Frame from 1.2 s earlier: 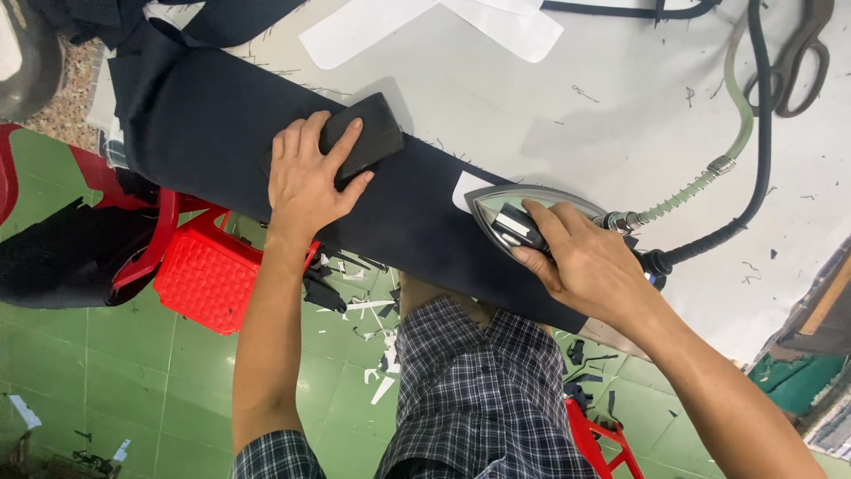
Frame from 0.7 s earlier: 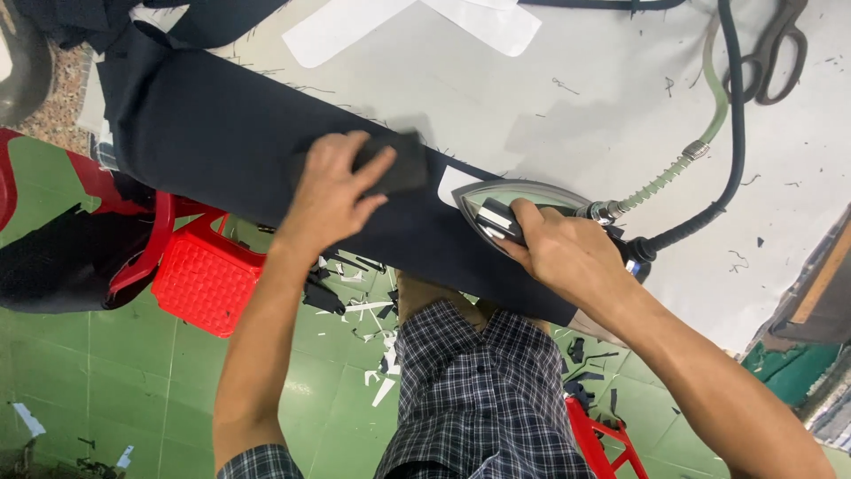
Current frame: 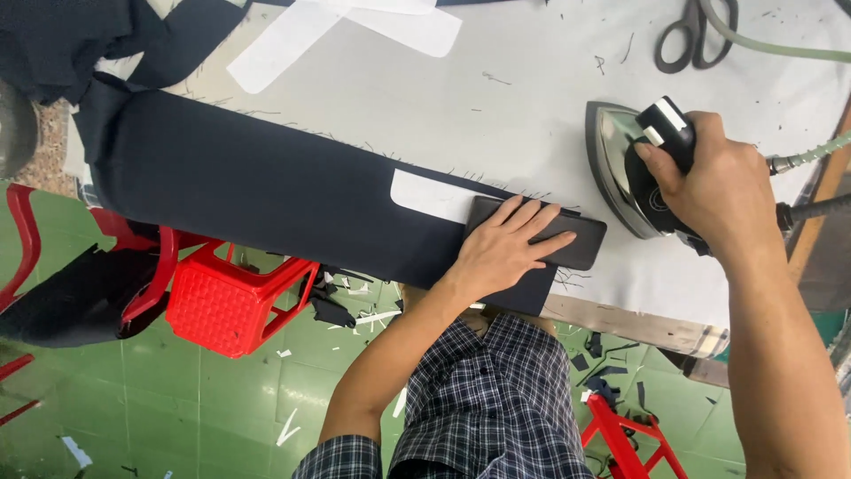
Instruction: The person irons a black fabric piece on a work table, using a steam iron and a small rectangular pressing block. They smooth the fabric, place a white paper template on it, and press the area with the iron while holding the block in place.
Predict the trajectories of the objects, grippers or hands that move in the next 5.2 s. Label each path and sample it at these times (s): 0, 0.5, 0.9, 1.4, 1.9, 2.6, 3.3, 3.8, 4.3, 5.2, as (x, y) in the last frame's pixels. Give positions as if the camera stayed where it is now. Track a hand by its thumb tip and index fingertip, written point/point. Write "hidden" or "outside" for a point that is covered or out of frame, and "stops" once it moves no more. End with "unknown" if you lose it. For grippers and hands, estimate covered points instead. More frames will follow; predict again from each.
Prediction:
steam iron: (644, 170) (644, 169) (645, 170) (645, 171) (644, 171) (643, 168) (496, 223) (494, 220) (493, 224) (562, 240)
dark rectangular pressing block: (537, 233) (535, 232) (537, 233) (537, 233) (525, 231) (568, 251) (270, 156) (263, 159) stops
left hand: (545, 264)/(574, 232) (546, 264)/(574, 232) (544, 264)/(573, 232) (545, 264)/(575, 233) (534, 267)/(567, 230) (553, 262)/(606, 255) (332, 173)/(250, 134) (329, 174)/(246, 129) (420, 233)/(387, 191) (463, 243)/(455, 217)
right hand: (646, 149)/(693, 130) (645, 146)/(694, 130) (645, 145)/(694, 131) (646, 147)/(695, 133) (645, 148)/(693, 133) (644, 150)/(691, 130) (461, 252)/(465, 207) (472, 252)/(489, 222) (463, 250)/(484, 220) (548, 274)/(556, 240)

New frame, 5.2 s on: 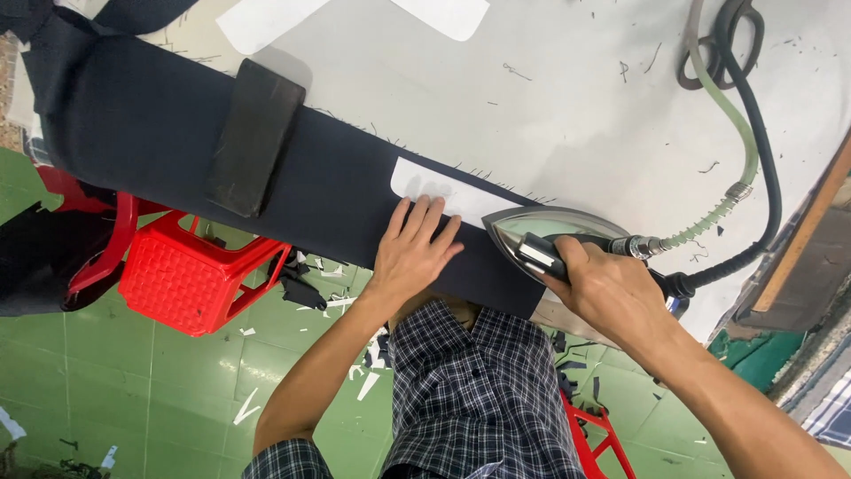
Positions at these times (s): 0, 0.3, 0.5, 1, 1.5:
steam iron: (569, 250) (567, 250) (568, 249) (562, 244) (542, 235)
left hand: (465, 243)/(460, 216) (464, 217)/(454, 208) (461, 214)/(452, 211) (452, 226)/(448, 180) (403, 171)/(395, 160)
right hand: (551, 283)/(563, 249) (549, 281)/(562, 248) (550, 283)/(561, 249) (539, 271)/(558, 241) (516, 262)/(544, 235)

